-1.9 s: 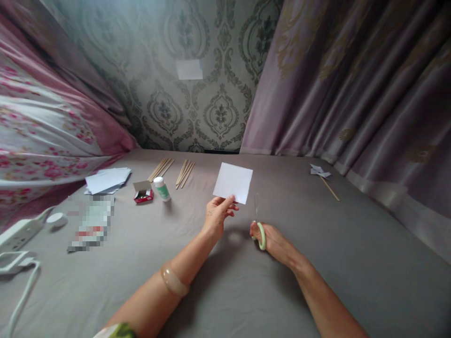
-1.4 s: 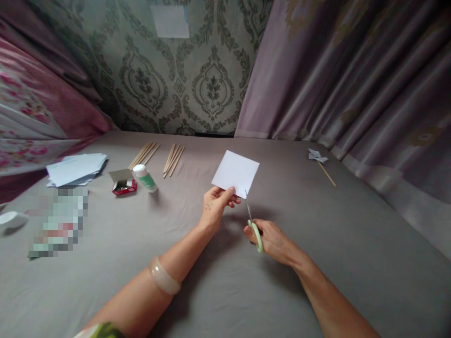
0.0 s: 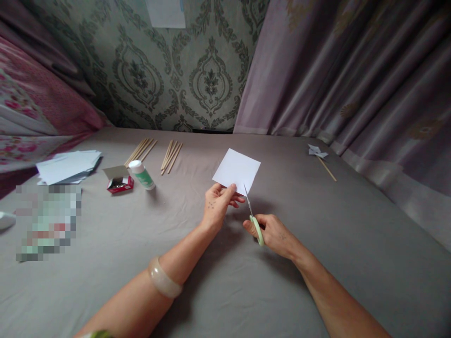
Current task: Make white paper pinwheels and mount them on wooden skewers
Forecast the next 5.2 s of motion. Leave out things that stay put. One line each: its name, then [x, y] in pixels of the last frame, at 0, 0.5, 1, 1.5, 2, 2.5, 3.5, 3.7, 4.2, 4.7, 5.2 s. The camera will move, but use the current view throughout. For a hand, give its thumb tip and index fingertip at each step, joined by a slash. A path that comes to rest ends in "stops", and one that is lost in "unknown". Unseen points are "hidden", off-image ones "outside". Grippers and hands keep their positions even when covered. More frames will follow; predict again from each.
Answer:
scissors with pale green handles: [252, 216] [252, 216] [252, 215] [252, 215] [252, 215] [254, 214] [256, 212] [256, 212] [255, 212] [251, 216] [276, 198]
left hand: [240, 185]/[235, 189] [240, 185]/[235, 190] [240, 185]/[236, 189] [239, 184]/[234, 190] [240, 186]/[235, 191] [245, 188]/[239, 193] [246, 190]/[241, 193] [246, 190]/[241, 192] [246, 190]/[242, 191] [243, 186]/[236, 191] [230, 183]/[228, 182]
right hand: [241, 224]/[256, 235] [240, 223]/[256, 235] [240, 223]/[257, 235] [240, 222]/[256, 235] [240, 222]/[257, 234] [241, 221]/[258, 233] [244, 218]/[260, 231] [243, 217]/[260, 231] [244, 217]/[260, 231] [241, 229]/[250, 237] [258, 206]/[263, 211]

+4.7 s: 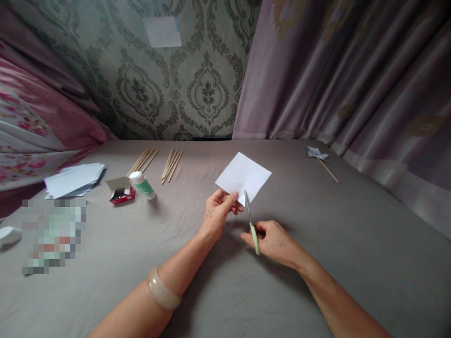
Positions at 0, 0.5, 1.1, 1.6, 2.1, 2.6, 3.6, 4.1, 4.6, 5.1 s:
white paper square: [243, 178] [233, 180] [252, 199] [255, 195] [260, 190] [233, 173] [239, 174] stops
scissors with pale green handles: [252, 223] [275, 203] [292, 195] [287, 200] [293, 197] [270, 207] [256, 224] stops
left hand: [240, 194]/[234, 199] [228, 191]/[226, 189] [237, 198]/[236, 194] [240, 194]/[239, 194] [260, 212]/[256, 212] [240, 193]/[234, 197] [247, 195]/[242, 194] stops
right hand: [241, 237]/[251, 245] [257, 213]/[263, 218] [273, 201]/[281, 210] [268, 207]/[279, 214] [272, 201]/[283, 213] [259, 212]/[264, 227] [245, 232]/[259, 245] [245, 231]/[261, 244] [243, 231]/[261, 243] [243, 229]/[263, 241]

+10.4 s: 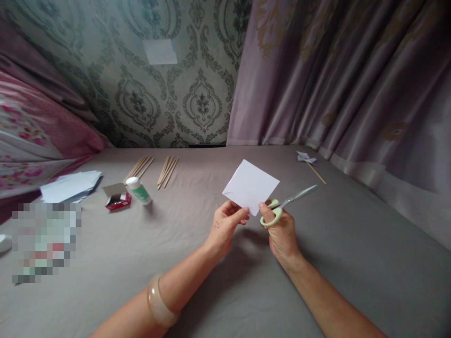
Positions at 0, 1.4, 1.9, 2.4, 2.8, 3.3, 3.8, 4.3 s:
white paper square: [250, 187] [235, 175] [235, 175] [234, 174] [233, 175] [240, 182] stops
scissors with pale green handles: [280, 207] [247, 224] [246, 223] [246, 222] [247, 222] [249, 221] stops
left hand: [251, 209]/[247, 208] [237, 197]/[233, 198] [237, 197]/[232, 199] [237, 195]/[232, 199] [237, 196]/[233, 198] [242, 202]/[241, 205] stops
right hand: [260, 204]/[263, 210] [233, 232]/[251, 245] [233, 231]/[250, 244] [233, 231]/[251, 243] [233, 230]/[251, 243] [234, 228]/[250, 241] stops

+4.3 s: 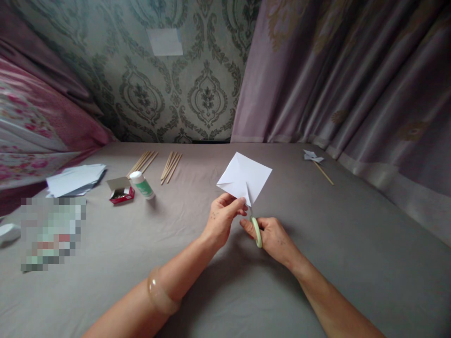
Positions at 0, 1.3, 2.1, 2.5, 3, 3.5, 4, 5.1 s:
white paper square: [244, 178] [240, 182] [240, 177] [227, 170] [246, 196] [246, 198] [249, 198] [254, 188]
scissors with pale green handles: [253, 218] [252, 220] [251, 220] [249, 222] [290, 197] [289, 197] [284, 199] [287, 202]
left hand: [246, 200]/[245, 202] [241, 199]/[239, 201] [243, 201]/[241, 199] [229, 190]/[224, 195] [237, 199]/[237, 199] [237, 202]/[239, 200] [238, 196]/[237, 198] [260, 208]/[254, 203]
right hand: [240, 224]/[256, 238] [239, 226]/[253, 242] [237, 226]/[255, 240] [237, 230]/[253, 243] [270, 198]/[268, 205] [268, 201]/[272, 207] [264, 205]/[271, 210] [269, 200]/[267, 205]

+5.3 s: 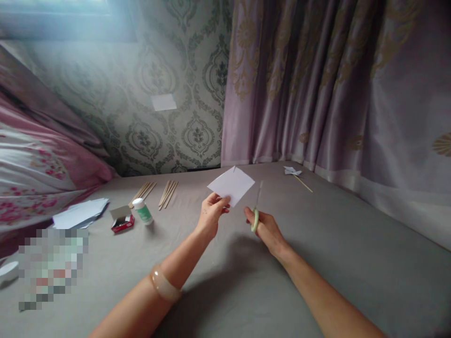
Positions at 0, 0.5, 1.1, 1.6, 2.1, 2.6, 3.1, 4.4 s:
white paper square: [232, 186] [225, 179] [229, 183] [228, 183] [227, 182] [227, 181] [230, 182] [233, 185]
scissors with pale green handles: [256, 210] [242, 225] stops
right hand: [245, 209]/[249, 224] [234, 225]/[241, 247] [232, 227]/[245, 248] [230, 228]/[245, 247] [229, 229]/[245, 247] [231, 228]/[247, 245] stops

